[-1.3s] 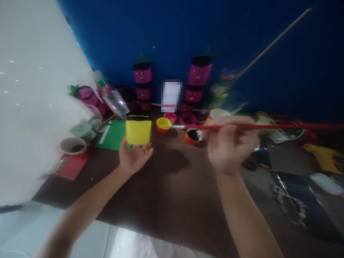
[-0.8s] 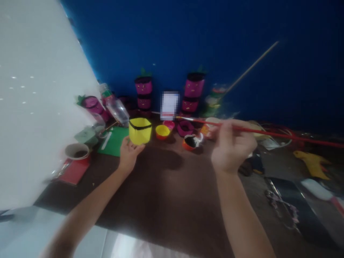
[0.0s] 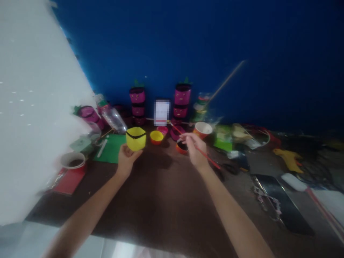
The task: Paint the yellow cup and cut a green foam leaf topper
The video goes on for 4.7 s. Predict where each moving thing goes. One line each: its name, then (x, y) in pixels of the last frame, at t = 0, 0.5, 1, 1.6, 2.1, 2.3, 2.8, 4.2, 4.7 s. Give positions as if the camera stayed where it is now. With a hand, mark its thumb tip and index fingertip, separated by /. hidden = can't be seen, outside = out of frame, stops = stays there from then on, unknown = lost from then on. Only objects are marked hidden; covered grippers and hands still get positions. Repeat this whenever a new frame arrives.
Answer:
yellow cup with black rim: (136, 139) (137, 139) (138, 140) (138, 140) (139, 142) (139, 143) (139, 144) (144, 149) (144, 150)
red paintbrush: (194, 145) (165, 151) (162, 150) (161, 151) (159, 146) stops
left hand: (141, 150)/(130, 145) (141, 151)/(132, 145) (142, 151)/(133, 145) (142, 151)/(134, 145) (138, 154)/(141, 148) (137, 156)/(145, 149) (137, 160)/(144, 150) (142, 166)/(152, 154) (145, 167)/(151, 156)
right hand: (186, 136)/(181, 136) (162, 147)/(158, 143) (162, 148)/(155, 143) (171, 147)/(161, 140) (161, 155)/(161, 147) (150, 161)/(155, 149) (145, 166)/(152, 151) (145, 168)/(153, 154) (146, 168)/(154, 152)

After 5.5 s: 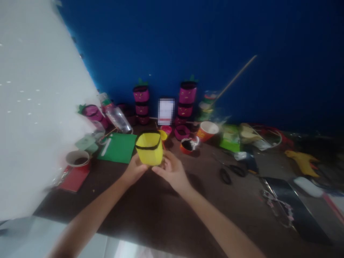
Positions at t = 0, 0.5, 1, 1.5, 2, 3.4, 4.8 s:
yellow cup with black rim: (150, 149) (144, 144) (141, 138) (140, 137) (141, 138) (148, 142) (148, 143)
paint-stained white tissue: (196, 140) (196, 140) (196, 140) (197, 141) (209, 144) (173, 172) (160, 161)
left hand: (148, 166)/(154, 153) (144, 158)/(148, 148) (143, 150)/(139, 151) (142, 149)/(139, 148) (142, 149)/(140, 149) (149, 153)/(145, 148) (151, 158)/(143, 150)
right hand: (152, 168)/(156, 152) (156, 167)/(160, 153) (183, 164)/(186, 163) (198, 141)/(199, 143) (211, 144)/(215, 146) (174, 171)/(168, 169) (156, 158)/(155, 161)

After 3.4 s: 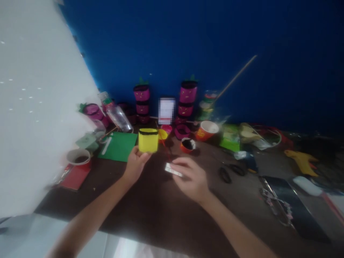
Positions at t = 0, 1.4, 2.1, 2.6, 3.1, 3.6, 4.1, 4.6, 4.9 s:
paint-stained white tissue: (174, 170) (160, 159) (161, 160) (160, 161) (161, 161) (164, 161) (166, 160) (175, 155) (170, 159)
left hand: (150, 152)/(145, 147) (152, 156)/(144, 148) (152, 156)/(146, 148) (153, 157)/(146, 148) (153, 157)/(146, 148) (154, 158)/(147, 148) (153, 158)/(147, 147) stops
right hand: (174, 170)/(169, 167) (157, 156)/(156, 159) (158, 156)/(157, 159) (157, 158)/(156, 161) (157, 157)/(157, 161) (159, 157)/(160, 160) (161, 156)/(162, 158) (171, 153)/(174, 151) (170, 160)/(167, 159)

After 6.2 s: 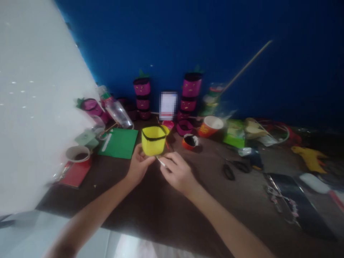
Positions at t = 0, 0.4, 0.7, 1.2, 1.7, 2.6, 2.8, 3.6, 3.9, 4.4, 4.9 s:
yellow cup with black rim: (154, 140) (154, 141) (155, 141) (155, 141) (155, 142) (154, 141) (154, 141) (145, 143) (147, 145) (148, 146) (150, 146)
paint-stained white tissue: (162, 163) (168, 162) (167, 162) (168, 162) (169, 162) (170, 160) (170, 160) (173, 162) (161, 172) (162, 174) (161, 175)
left hand: (156, 157)/(148, 145) (156, 157)/(148, 144) (156, 158)/(148, 145) (156, 158)/(148, 145) (156, 159)/(148, 145) (156, 159)/(148, 145) (156, 157)/(149, 145) (134, 152)/(145, 147) (136, 155)/(148, 150) (139, 156)/(151, 146) (141, 158)/(153, 147)
right hand: (165, 162)/(158, 159) (166, 161)/(162, 160) (165, 160)/(162, 161) (166, 160)/(163, 162) (167, 160)/(163, 163) (168, 159)/(164, 161) (169, 158)/(166, 159) (175, 163)/(170, 162) (166, 176)/(157, 170) (162, 174)/(157, 169) (161, 175)/(155, 170)

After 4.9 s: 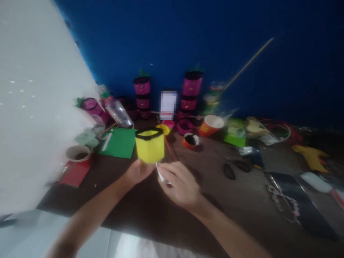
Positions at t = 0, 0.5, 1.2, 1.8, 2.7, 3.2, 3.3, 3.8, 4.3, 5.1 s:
yellow cup with black rim: (150, 145) (149, 145) (151, 147) (152, 147) (151, 146) (127, 148) (122, 150) (138, 145) (143, 136) (143, 135)
paint-stained white tissue: (162, 174) (163, 174) (161, 173) (160, 173) (161, 172) (165, 176) (167, 174) (209, 145) (205, 142) (207, 141)
left hand: (141, 157)/(153, 146) (140, 156)/(151, 146) (142, 159)/(154, 146) (142, 159)/(154, 149) (142, 156)/(155, 147) (141, 151)/(138, 157) (142, 152)/(136, 159) (131, 145)/(139, 143) (136, 145)/(143, 138) (142, 148)/(136, 138)
right hand: (162, 174)/(156, 169) (167, 177)/(159, 171) (168, 178)/(158, 171) (168, 178)/(158, 170) (169, 176)/(157, 169) (173, 178)/(160, 175) (172, 176)/(161, 173) (210, 143)/(209, 142) (212, 139)/(215, 135) (204, 162)/(201, 156)

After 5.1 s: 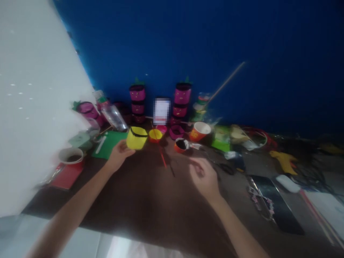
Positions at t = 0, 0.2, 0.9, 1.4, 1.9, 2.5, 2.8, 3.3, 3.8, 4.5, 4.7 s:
yellow cup with black rim: (137, 138) (136, 145) (137, 151) (136, 139) stops
left hand: (135, 150)/(131, 141) (134, 156)/(129, 146) (133, 163)/(126, 150) (139, 150)/(127, 141) (132, 156)/(122, 141) (141, 153)/(146, 159) (138, 148)/(153, 152) (150, 159)/(149, 165) (150, 162)/(150, 179) stops
right hand: (192, 164)/(190, 159) (193, 167)/(190, 162) (192, 170)/(190, 165) (194, 171)/(190, 166) (195, 171)/(193, 166) (195, 171)/(191, 168) (194, 172)/(189, 169) (197, 168)/(192, 171) (195, 136)/(193, 135) (186, 148)/(194, 136) (175, 151)/(189, 135)

